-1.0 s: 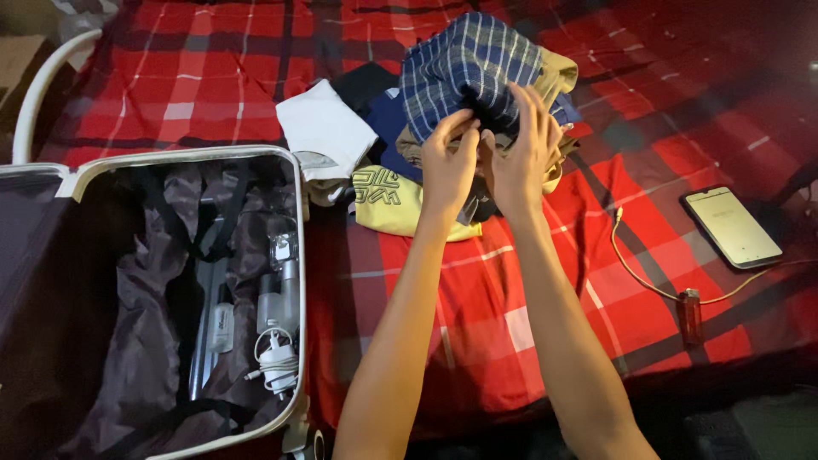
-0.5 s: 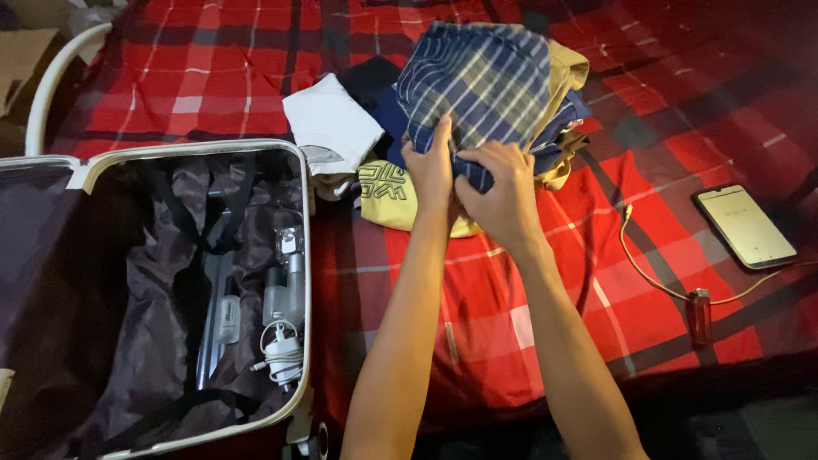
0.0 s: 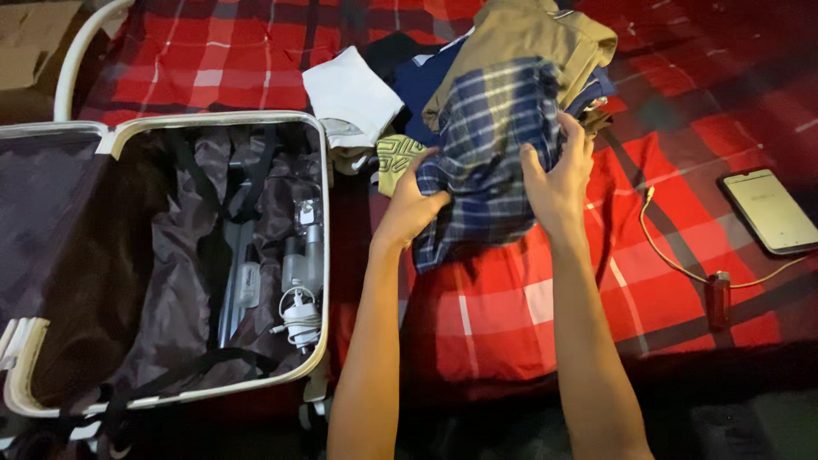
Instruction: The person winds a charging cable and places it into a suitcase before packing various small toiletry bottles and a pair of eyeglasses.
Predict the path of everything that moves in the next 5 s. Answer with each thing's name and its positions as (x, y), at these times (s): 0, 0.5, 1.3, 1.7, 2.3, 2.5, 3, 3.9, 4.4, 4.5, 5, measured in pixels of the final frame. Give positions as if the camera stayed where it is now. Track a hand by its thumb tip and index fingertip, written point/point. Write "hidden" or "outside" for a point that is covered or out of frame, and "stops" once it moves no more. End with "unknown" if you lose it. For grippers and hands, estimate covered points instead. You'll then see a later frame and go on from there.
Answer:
blue plaid cloth: (489, 160) (483, 152) (487, 231) (464, 248) (492, 240) (505, 206) (512, 232) (482, 241) (486, 237) (486, 237) (475, 236)
open suitcase with white rim: (179, 256) (179, 256) (179, 256) (179, 256) (179, 256) (179, 256) (179, 256) (181, 246) (162, 241) (159, 238) (168, 241)
left hand: (447, 193)/(436, 146) (415, 157)/(397, 127) (469, 240)/(467, 218) (492, 215)/(488, 214) (352, 168)/(371, 182) (300, 152)/(320, 160) (360, 191)/(356, 158) (338, 199)/(305, 182) (320, 199)/(289, 181) (315, 202)/(285, 183) (376, 225)/(363, 231)
right hand: (527, 149)/(561, 114) (523, 161)/(557, 122) (544, 228)/(547, 201) (505, 244)/(513, 214) (640, 214)/(645, 207) (715, 195)/(727, 168) (678, 215)/(710, 187) (549, 241)/(553, 233) (556, 239)/(558, 231) (557, 240)/(558, 233) (561, 233)/(586, 214)

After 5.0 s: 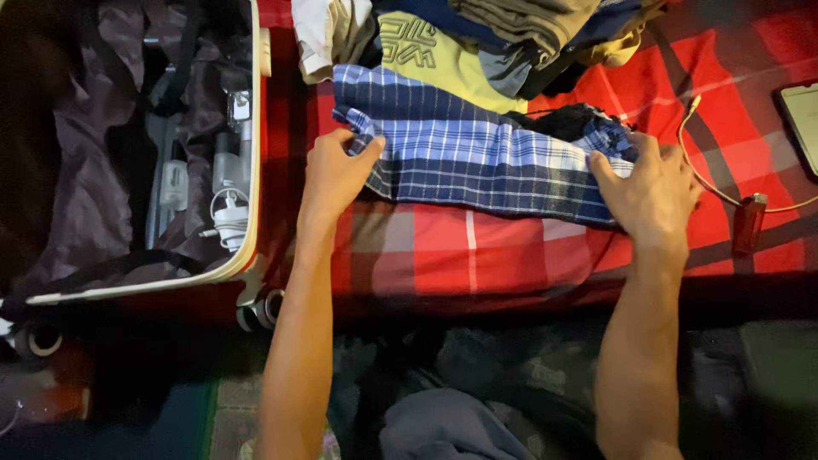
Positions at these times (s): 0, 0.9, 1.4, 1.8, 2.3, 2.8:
blue plaid cloth: (492, 156) (504, 191) (504, 191) (504, 191) (497, 190) (499, 180)
yellow printed shirt: (435, 59) (445, 66) (444, 62) (377, 7) (352, 26) (352, 26)
left hand: (375, 137)/(361, 145) (408, 98)/(379, 62) (397, 33)/(393, 32) outside (435, 123)/(432, 108) (416, 122)/(410, 108)
right hand: (596, 159)/(632, 136) (529, 109)/(544, 88) (501, 107)/(512, 78) (493, 119)/(500, 86) (486, 133)/(486, 117) (614, 140)/(623, 112)

